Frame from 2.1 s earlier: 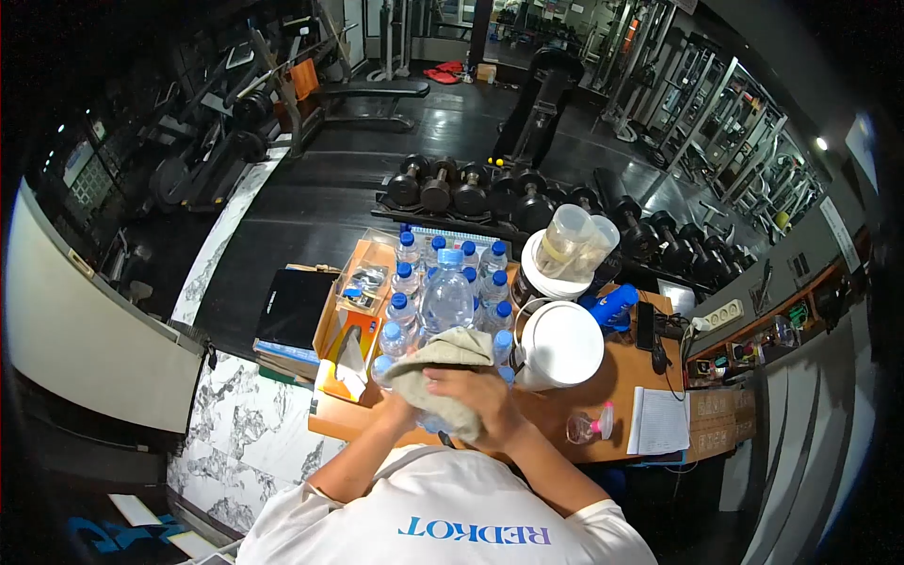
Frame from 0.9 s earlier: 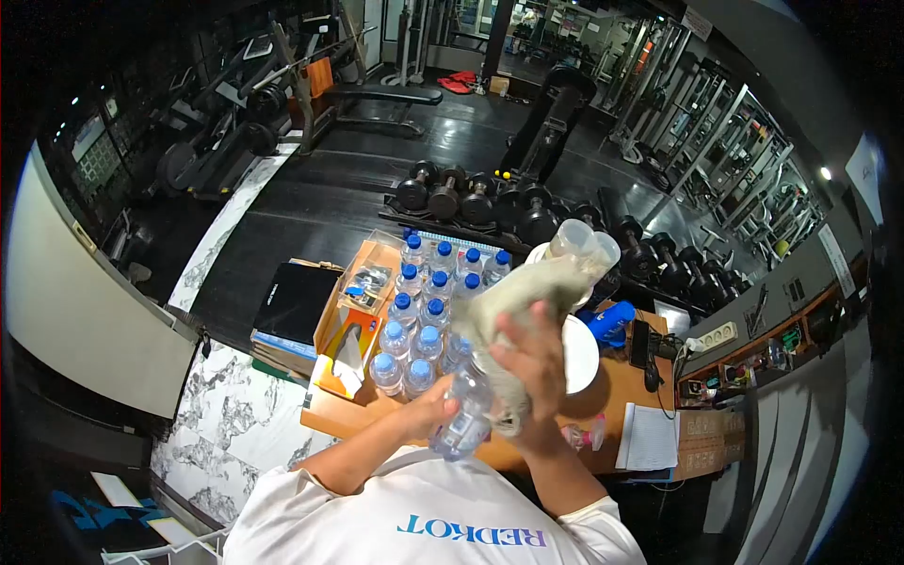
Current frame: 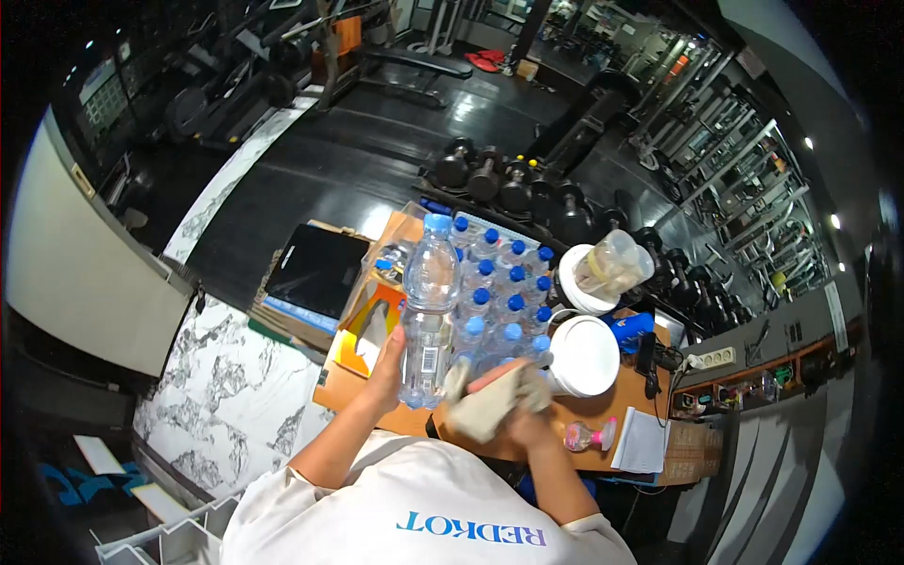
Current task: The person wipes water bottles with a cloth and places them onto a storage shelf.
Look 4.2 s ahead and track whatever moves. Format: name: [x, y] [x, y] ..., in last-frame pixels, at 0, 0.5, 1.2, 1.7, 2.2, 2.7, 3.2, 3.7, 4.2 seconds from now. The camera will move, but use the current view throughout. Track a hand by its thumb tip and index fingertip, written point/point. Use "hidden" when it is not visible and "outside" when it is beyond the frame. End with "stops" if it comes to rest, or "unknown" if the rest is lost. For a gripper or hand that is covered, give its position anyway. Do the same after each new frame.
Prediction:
clear water bottle with light blue cap: [429, 314] [379, 287] [443, 317] [519, 359] [489, 342] [475, 313] [524, 337] [479, 305] [489, 307]
grey-green cloth: [493, 398] [357, 347] [435, 419] [580, 305] [560, 358] [508, 404] [514, 421] [488, 369] [528, 372]
left hand: [394, 324]/[435, 321] [344, 308]/[390, 314] [423, 313]/[463, 285] [487, 326]/[523, 322] [439, 312]/[496, 306] [425, 280]/[485, 285] [486, 329]/[533, 292] [430, 308]/[505, 301] [472, 314]/[507, 298]
right hand: [512, 387]/[495, 372] [365, 382]/[360, 355] [479, 367]/[464, 352] [554, 355]/[559, 317] [573, 353]/[569, 344] [516, 425]/[506, 407] [539, 373]/[530, 361] [490, 408]/[479, 385] [533, 368]/[532, 347]

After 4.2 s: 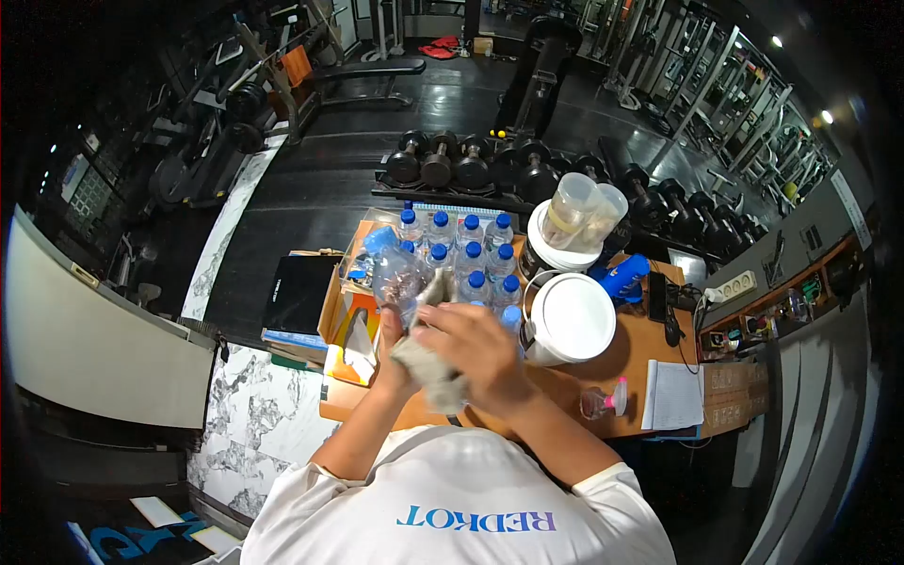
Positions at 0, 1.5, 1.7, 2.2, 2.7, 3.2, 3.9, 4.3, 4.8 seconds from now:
clear water bottle with light blue cap: [400, 294] [399, 327] [401, 312] [391, 329] [377, 317] [393, 322] [351, 302] [405, 350] [410, 324]
grey-green cloth: [431, 353] [488, 341] [434, 356] [474, 371] [468, 395] [478, 382] [424, 374] [470, 359] [508, 339]
left hand: [372, 305]/[427, 279] [387, 342]/[406, 291] [367, 310]/[421, 291] [349, 309]/[394, 292] [325, 296]/[375, 278] [373, 344]/[416, 285] [306, 308]/[355, 275] [409, 381]/[398, 297] [363, 323]/[426, 287]
right hand: [441, 348]/[425, 326] [464, 348]/[467, 328] [430, 357]/[426, 334] [458, 375]/[461, 356] [455, 390]/[445, 376] [487, 341]/[474, 333] [437, 403]/[426, 387] [479, 326]/[459, 320] [497, 359]/[489, 317]

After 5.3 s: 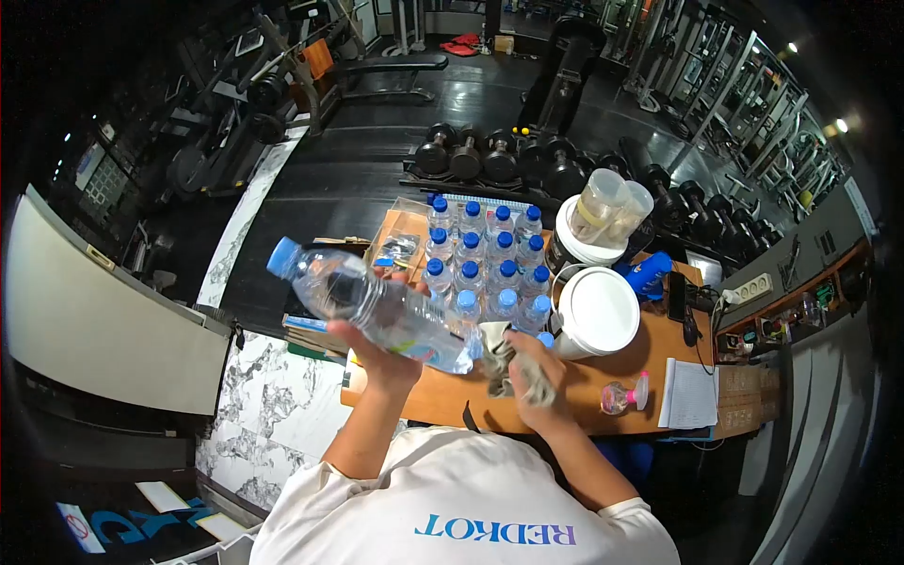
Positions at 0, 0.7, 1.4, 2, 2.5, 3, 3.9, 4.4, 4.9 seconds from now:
clear water bottle with light blue cap: [379, 309] [376, 326] [379, 309] [403, 326] [420, 329] [470, 340] [360, 351] [422, 336] [457, 342]
grey-green cloth: [510, 362] [480, 328] [445, 375] [470, 335] [537, 369] [490, 420] [410, 302] [482, 401] [527, 385]
left hand: [321, 326]/[377, 265] [326, 325]/[389, 295] [332, 309]/[367, 281] [355, 317]/[412, 294] [377, 334]/[426, 296] [474, 397]/[489, 316] [359, 372]/[346, 287] [422, 383]/[454, 323] [465, 366]/[462, 320]
right hand: [503, 374]/[499, 349] [464, 331]/[471, 290] [463, 344]/[454, 331] [458, 341]/[462, 287] [542, 356]/[531, 343] [495, 352]/[483, 331] [428, 296]/[395, 288] [489, 375]/[481, 369] [555, 371]/[558, 358]

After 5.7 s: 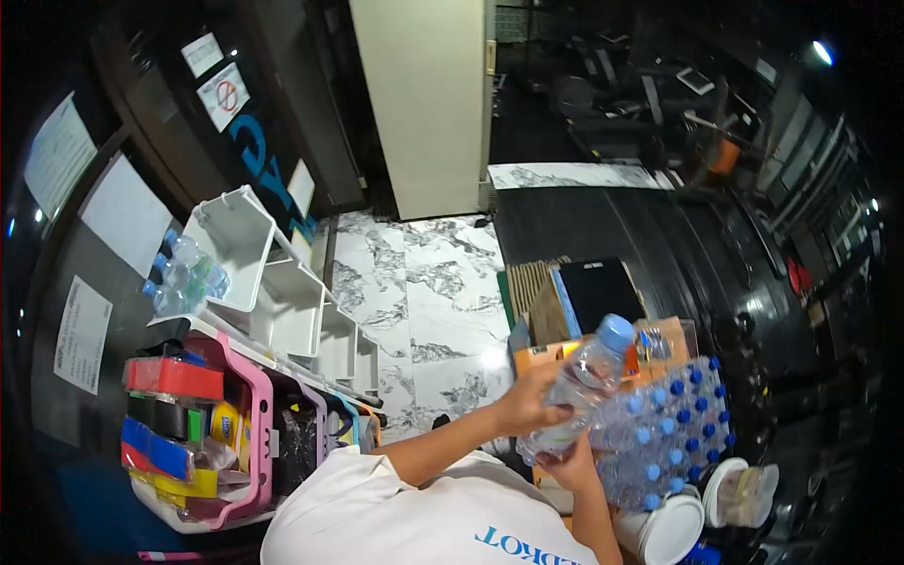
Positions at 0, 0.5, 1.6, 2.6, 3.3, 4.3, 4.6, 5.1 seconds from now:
clear water bottle with light blue cap: [575, 393] [442, 287] [200, 232] [207, 245] stops
left hand: [569, 417]/[584, 367] [399, 231]/[405, 214] [190, 192]/[174, 196] [183, 212]/[167, 204] [177, 230]/[166, 234] [276, 228]/[277, 228] [298, 206]/[299, 208] [386, 200]/[388, 196]
right hand: [532, 454]/[556, 407] [419, 333]/[433, 296] [303, 182]/[298, 187] [294, 202]/[291, 208] [282, 211]/[279, 218] [290, 207]/[287, 213] [311, 185]/[307, 190] [394, 199]/[394, 191]

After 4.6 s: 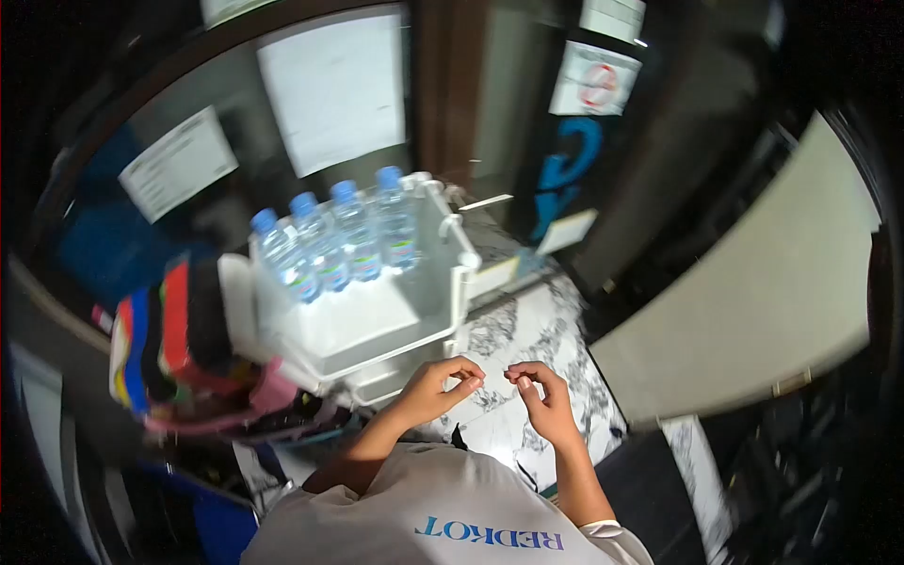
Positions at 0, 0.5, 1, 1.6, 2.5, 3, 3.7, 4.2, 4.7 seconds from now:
left hand: [478, 380]/[481, 374] [528, 501]/[539, 491] outside outside outside outside outside outside outside
right hand: [521, 375]/[514, 368] [529, 515]/[547, 499] outside outside unknown

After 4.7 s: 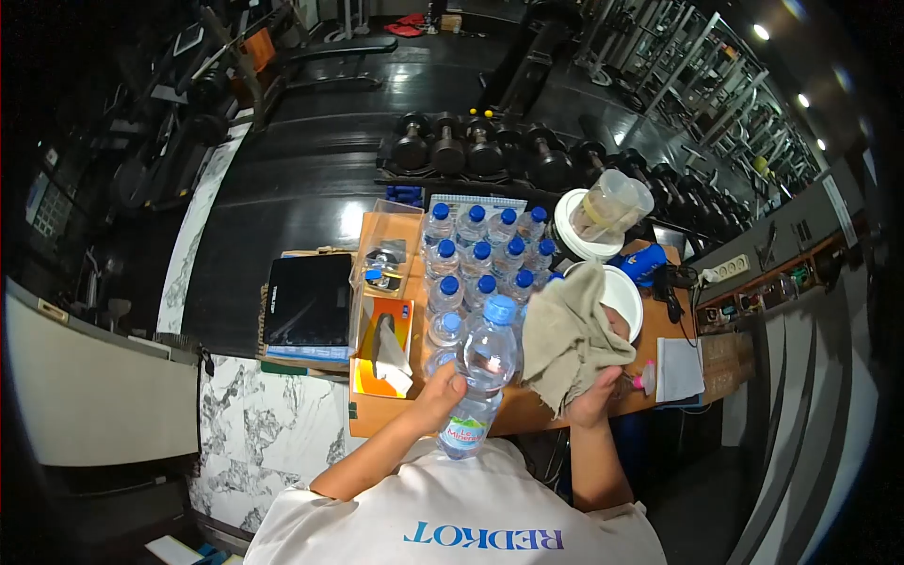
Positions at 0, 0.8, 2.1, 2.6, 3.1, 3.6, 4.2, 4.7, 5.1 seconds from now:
grey-green cloth: [572, 339] [673, 246] [664, 297] [600, 342] [554, 388] [568, 331] [632, 319] [670, 312] [574, 365]
clear water bottle with light blue cap: [479, 379] [598, 356] [598, 355] [544, 355] [553, 349] [547, 399] [587, 372] [656, 394] [610, 379]
left hand: [456, 375]/[490, 363] [565, 370]/[574, 347] [547, 339]/[576, 349] [500, 350]/[526, 352] [502, 350]/[541, 352] [532, 378]/[520, 353] [565, 411]/[535, 358] [570, 415]/[592, 396] [523, 382]/[539, 355]
right hand: [620, 369]/[597, 298] [664, 270]/[694, 235] [677, 293]/[667, 279] [612, 326]/[602, 312] [559, 417]/[550, 396] [565, 381]/[557, 346] [630, 326]/[623, 311] [650, 330]/[669, 295] [565, 428]/[560, 396]

